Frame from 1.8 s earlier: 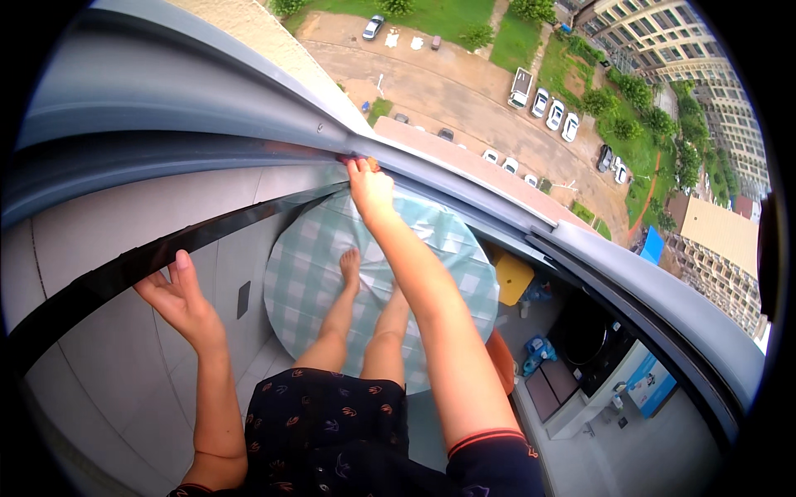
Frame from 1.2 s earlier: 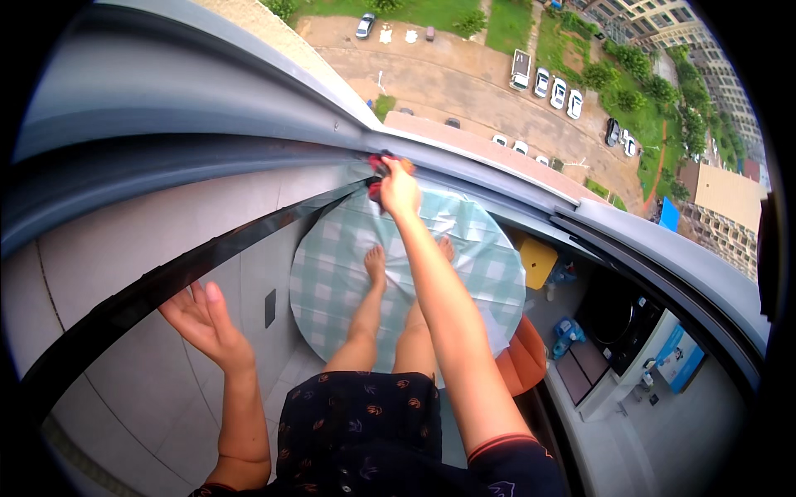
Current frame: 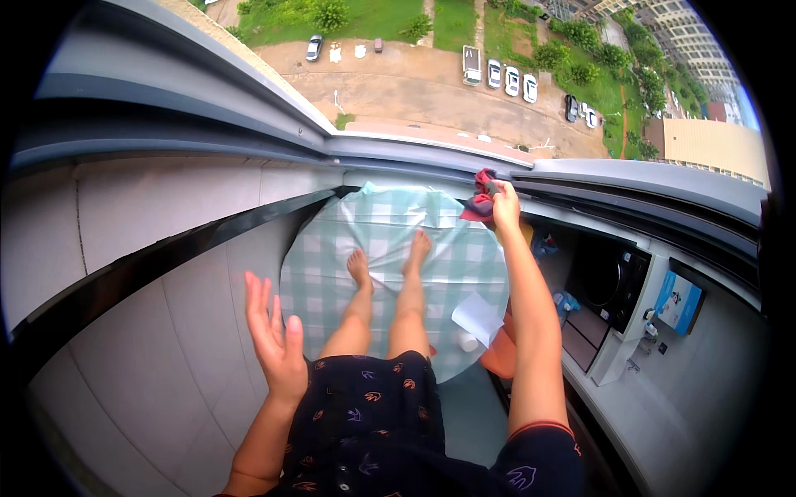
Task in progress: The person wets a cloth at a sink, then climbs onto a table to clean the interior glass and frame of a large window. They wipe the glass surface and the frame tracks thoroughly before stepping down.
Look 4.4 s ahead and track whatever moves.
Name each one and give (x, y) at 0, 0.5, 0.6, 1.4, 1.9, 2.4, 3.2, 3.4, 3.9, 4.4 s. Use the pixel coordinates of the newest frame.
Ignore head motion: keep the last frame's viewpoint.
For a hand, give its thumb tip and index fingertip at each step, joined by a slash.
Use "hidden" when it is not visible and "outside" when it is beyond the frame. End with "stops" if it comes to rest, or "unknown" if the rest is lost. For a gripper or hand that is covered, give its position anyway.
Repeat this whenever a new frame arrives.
red and dark cleaning cloth: (481, 199) (501, 273) (501, 286) (508, 369) (549, 367) (545, 377) (569, 352) (578, 367) (569, 385) (581, 390)
black-framed sliding window sash: (647, 205) (647, 205) (647, 205) (647, 205) (707, 213) (692, 177) (581, 32) (571, 37) (753, 327) (753, 327)
left hand: (293, 317)/(255, 279) (385, 322)/(381, 276) (404, 323)/(407, 278) (693, 251)/(708, 248) (694, 203)/(701, 208) (654, 168)/(670, 177) (151, 120)/(187, 68) (142, 122)/(177, 68) (664, 214)/(729, 194) unknown
right hand: (495, 197)/(491, 183) (513, 276)/(507, 257) (513, 292)/(508, 272) (516, 372)/(518, 354) (556, 371)/(560, 352) (552, 379)/(555, 364) (574, 355)/(579, 341) (583, 372)/(589, 357) (573, 390)/(578, 377) (583, 397)/(592, 384)

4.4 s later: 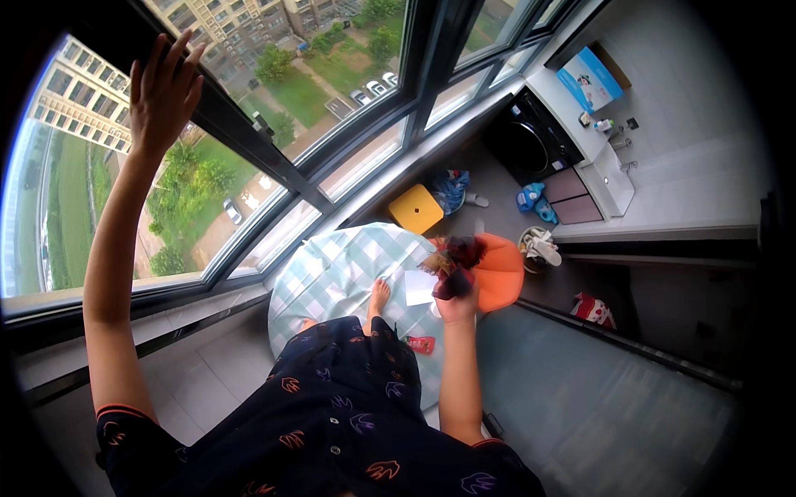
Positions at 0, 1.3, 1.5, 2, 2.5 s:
red and dark cleaning cloth: (454, 265) (504, 301) (501, 311) (501, 323) (520, 295)
right hand: (468, 267)/(460, 248) (513, 308)/(511, 289) (508, 319)/(507, 300) (511, 329)/(510, 312) (529, 297)/(528, 280)

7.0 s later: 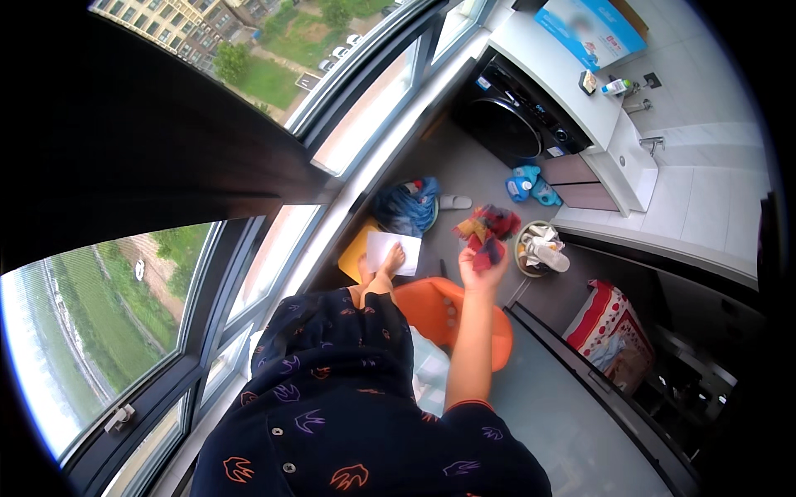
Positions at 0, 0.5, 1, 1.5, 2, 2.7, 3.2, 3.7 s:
red and dark cleaning cloth: (488, 234) (530, 245) (538, 236) (523, 251) (524, 304) (510, 269) (573, 107) (442, 117)
right hand: (499, 239)/(493, 231) (542, 252)/(537, 241) (547, 243)/(542, 232) (536, 256)/(529, 249) (532, 309)/(529, 297) (519, 275)/(513, 263) (589, 109)/(581, 100) (447, 104)/(428, 110)

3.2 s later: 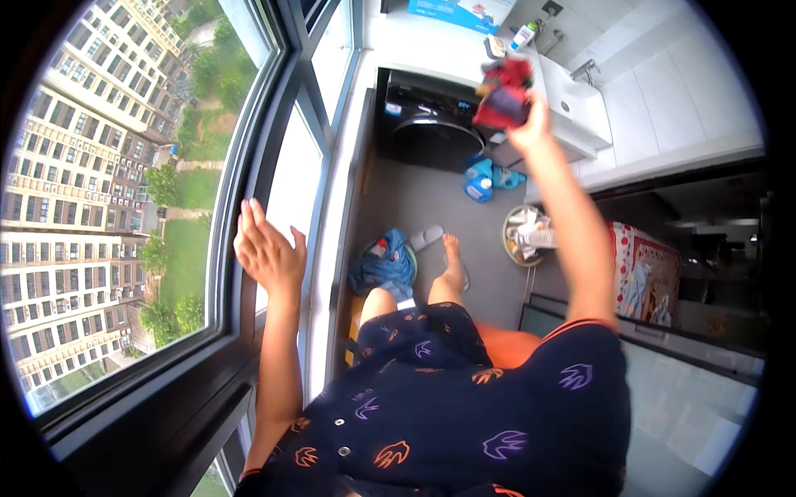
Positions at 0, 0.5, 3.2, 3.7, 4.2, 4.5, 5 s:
red and dark cleaning cloth: (504, 96) (365, 182) (505, 74) (506, 73) (504, 71) (503, 72) (542, 103)
left hand: (288, 227)/(254, 201) (196, 276)/(182, 262) unknown
right hand: (522, 88)/(508, 82) (363, 164)/(347, 183) (506, 67)/(493, 66) (506, 66)/(495, 65) (506, 65)/(495, 65) (509, 67)/(496, 64) (551, 101)/(539, 91)

